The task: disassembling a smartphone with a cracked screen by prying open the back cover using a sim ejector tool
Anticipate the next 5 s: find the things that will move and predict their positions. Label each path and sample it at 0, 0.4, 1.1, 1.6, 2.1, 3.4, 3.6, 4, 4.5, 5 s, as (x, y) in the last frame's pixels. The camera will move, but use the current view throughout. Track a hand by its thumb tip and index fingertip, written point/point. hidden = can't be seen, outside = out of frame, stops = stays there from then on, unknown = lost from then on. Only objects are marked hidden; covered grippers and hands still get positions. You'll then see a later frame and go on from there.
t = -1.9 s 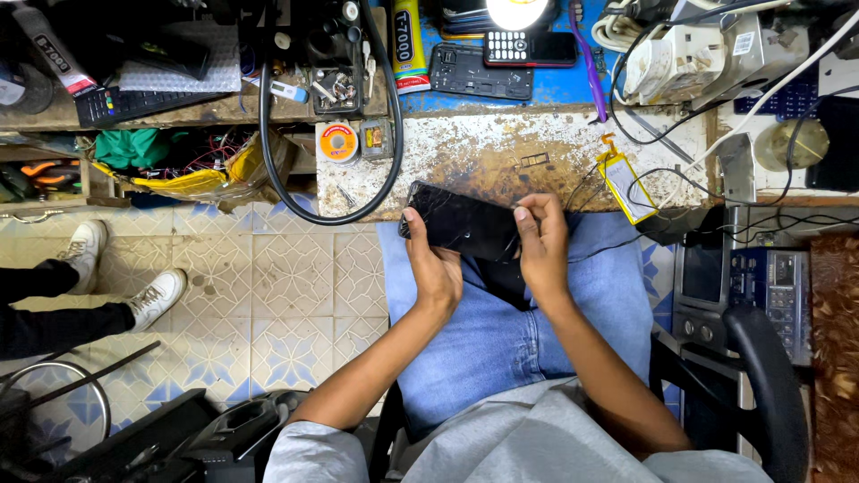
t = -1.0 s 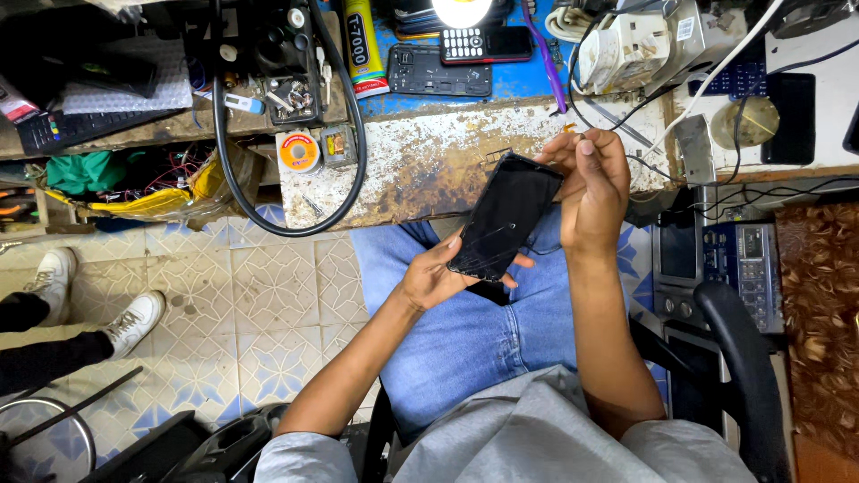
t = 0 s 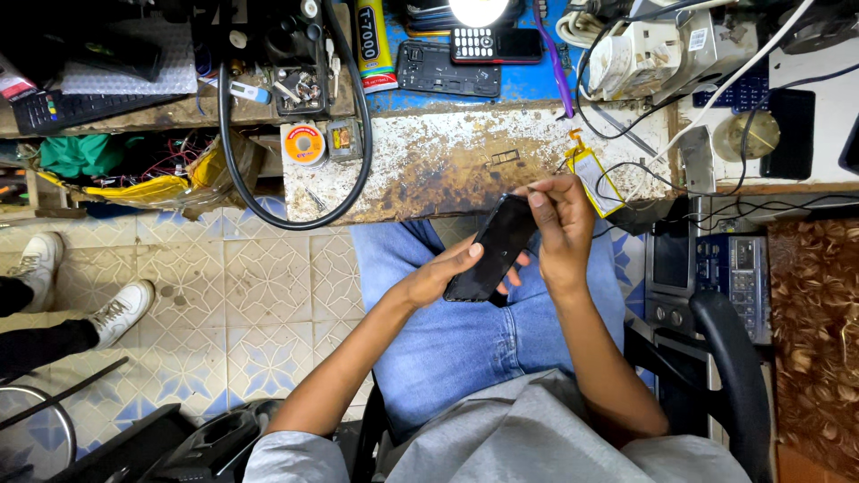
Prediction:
black smartphone with cracked screen: (493, 250) (512, 248) (516, 250) (517, 255) (501, 261) (491, 288) (493, 291) (496, 285) (502, 283) (495, 268)
small metal SIM ejector pin: hidden (536, 229) (536, 231) (534, 237) (526, 236) (518, 262) hidden hidden hidden hidden
left hand: (485, 246)/(524, 230) (501, 266)/(521, 237) (500, 268)/(522, 245) (503, 272)/(518, 252) (508, 286)/(515, 261) (480, 272)/(536, 260) (481, 282)/(536, 262) (485, 291)/(536, 262) (492, 282)/(535, 261) (502, 275)/(526, 237)
right hand: (537, 192)/(538, 188) (547, 231)/(540, 227) (547, 233)/(540, 237) (545, 238)/(544, 244) (538, 243)/(530, 243) (531, 267)/(522, 260) (524, 288)/(513, 278) (518, 290)/(503, 280) (524, 272)/(508, 273) (515, 258)/(504, 252)

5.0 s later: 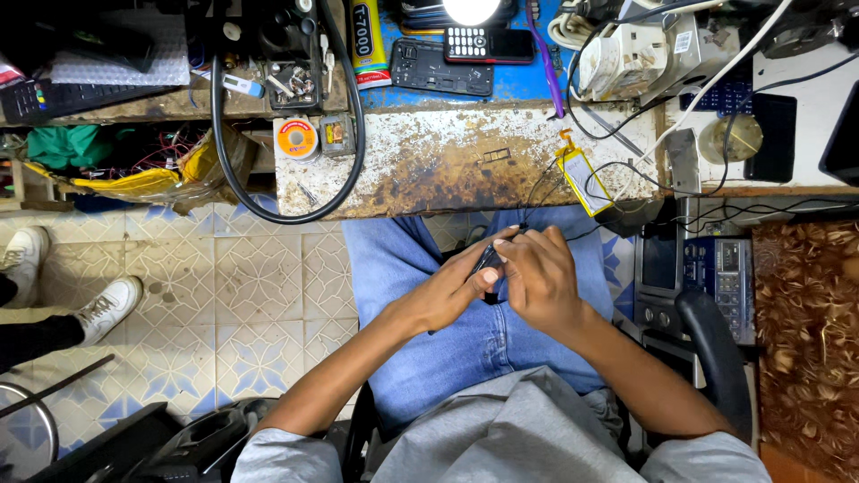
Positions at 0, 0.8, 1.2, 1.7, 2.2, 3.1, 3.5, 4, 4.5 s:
black smartphone with cracked screen: (487, 263) (483, 284) (486, 285) (485, 278) (496, 282) (487, 288) (486, 283) (488, 274) (481, 285)
left hand: (493, 269)/(517, 233) (474, 266)/(526, 248) (473, 269)/(527, 248) (480, 265)/(522, 234) (490, 274)/(528, 256) (457, 268)/(525, 261) (464, 264)/(524, 254) (472, 260)/(513, 244) (444, 249)/(522, 268)
right hand: (506, 253)/(496, 247) (514, 258)/(504, 253) (523, 261)/(513, 260) (517, 256)/(508, 254) (522, 257)/(524, 253) (538, 260)/(526, 256) (536, 253)/(525, 256) (523, 236)/(514, 238) (524, 252)/(516, 247)

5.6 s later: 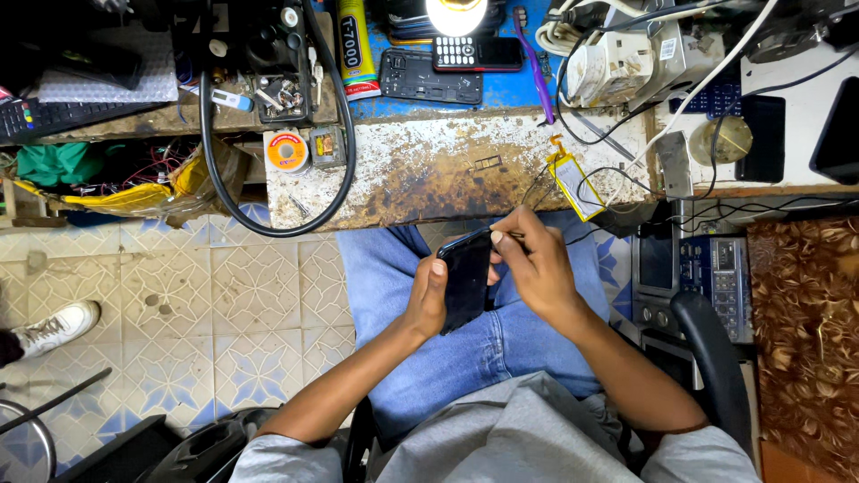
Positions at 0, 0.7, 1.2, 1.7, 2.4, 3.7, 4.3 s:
black smartphone with cracked screen: (466, 279) (451, 274) (446, 275) stops
small metal SIM ejector pin: (499, 233) (472, 239) (464, 235) (467, 231) hidden hidden (467, 231)
left hand: (444, 262)/(493, 265) (448, 241)/(457, 242) (438, 244)/(445, 247) (448, 244)/(455, 256) (419, 229)/(436, 257) (446, 231)/(450, 252) (430, 218)/(444, 234)
right hand: (498, 233)/(491, 231) (488, 245)/(478, 239) (481, 243)/(472, 233) (480, 230)/(471, 227) (468, 218)/(463, 214) (472, 234)/(468, 227) (481, 236)/(469, 228)

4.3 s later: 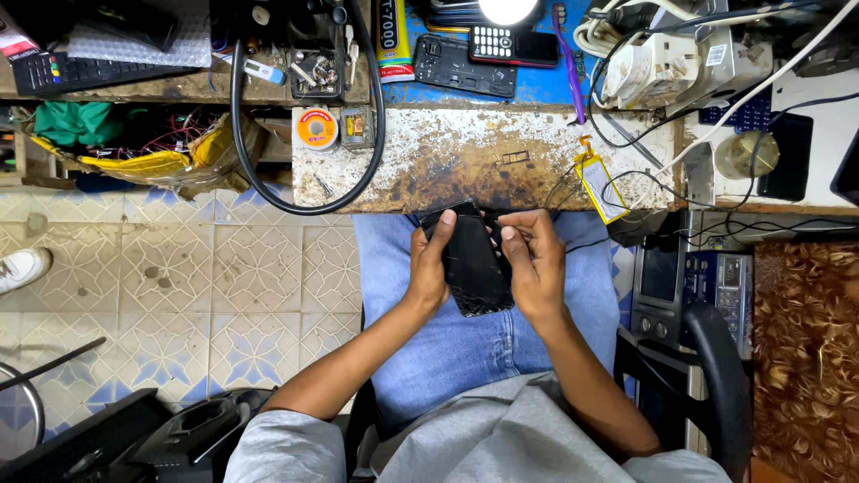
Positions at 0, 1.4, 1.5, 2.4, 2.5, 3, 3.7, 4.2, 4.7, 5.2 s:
black smartphone with cracked screen: (471, 259) (470, 258) (470, 260) (461, 240) (462, 242) (464, 247) (468, 242) (463, 239) stops
small metal SIM ejector pin: (497, 223) hidden hidden (503, 239) (501, 237) (492, 231) hidden hidden (485, 230) (489, 232)
left hand: (460, 207)/(472, 224) (479, 223)/(474, 233) (476, 224)/(474, 234) (481, 231)/(485, 218) (483, 239)/(488, 223) (489, 250)/(489, 230) (496, 239)/(484, 224) (486, 227)/(475, 217) (473, 219)/(467, 206) (480, 226)/(465, 217)
right hand: (510, 228)/(499, 219) (496, 232)/(492, 223) (493, 232)/(488, 225) (519, 247)/(512, 240) (522, 246)/(508, 238) (507, 243)/(495, 234) (508, 236)/(504, 231) (501, 228)/(495, 223) (497, 239)/(490, 231) (500, 237)/(494, 234)

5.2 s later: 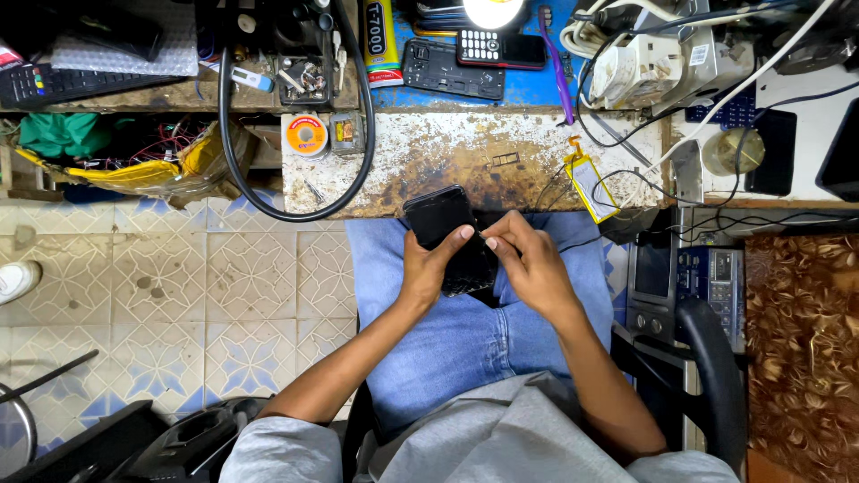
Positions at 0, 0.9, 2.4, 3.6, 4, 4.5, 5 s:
black smartphone with cracked screen: (451, 240) (440, 239) (435, 235) (427, 235) (432, 232) (416, 224) (416, 229)
small metal SIM ejector pin: (481, 235) hidden hidden hidden (471, 243) (474, 256) (477, 254)
left hand: (471, 229)/(457, 220) (455, 210)/(446, 216) (443, 211)/(442, 217) (439, 217)/(435, 228) (435, 206)/(433, 219) (410, 185)/(414, 201) (421, 203)/(414, 214)
right hand: (491, 240)/(485, 237) (478, 245)/(476, 236) (475, 240)/(470, 233) (471, 247)/(467, 241) (479, 244)/(472, 240) (484, 261)/(476, 255) (475, 253)/(470, 246)

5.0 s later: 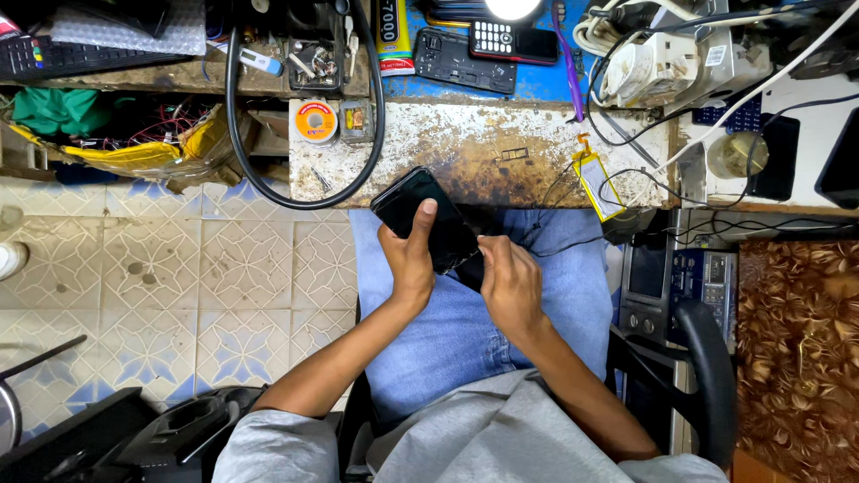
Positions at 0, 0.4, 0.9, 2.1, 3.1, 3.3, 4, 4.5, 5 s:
black smartphone with cracked screen: (425, 220) (431, 218) (440, 203) (425, 196) (421, 196) (420, 199) (421, 201) (442, 226) (423, 206)
small metal SIM ejector pin: (485, 248) (486, 247) (497, 231) (490, 248) (489, 246) (487, 243) stops
left hand: (432, 194)/(423, 205) (427, 191)/(431, 206) (481, 224)/(486, 193) (451, 208)/(459, 189) (458, 212)/(460, 188) (462, 216)/(459, 191) (463, 216)/(460, 192) (478, 233)/(472, 210) (453, 213)/(458, 191)
right hand: (483, 247)/(478, 240) (494, 246)/(489, 244) (508, 236)/(498, 231) (508, 251)/(492, 241) (498, 256)/(493, 248) (495, 252)/(492, 245) (497, 251)/(493, 243) (487, 240)/(483, 236) (498, 242)/(494, 235)

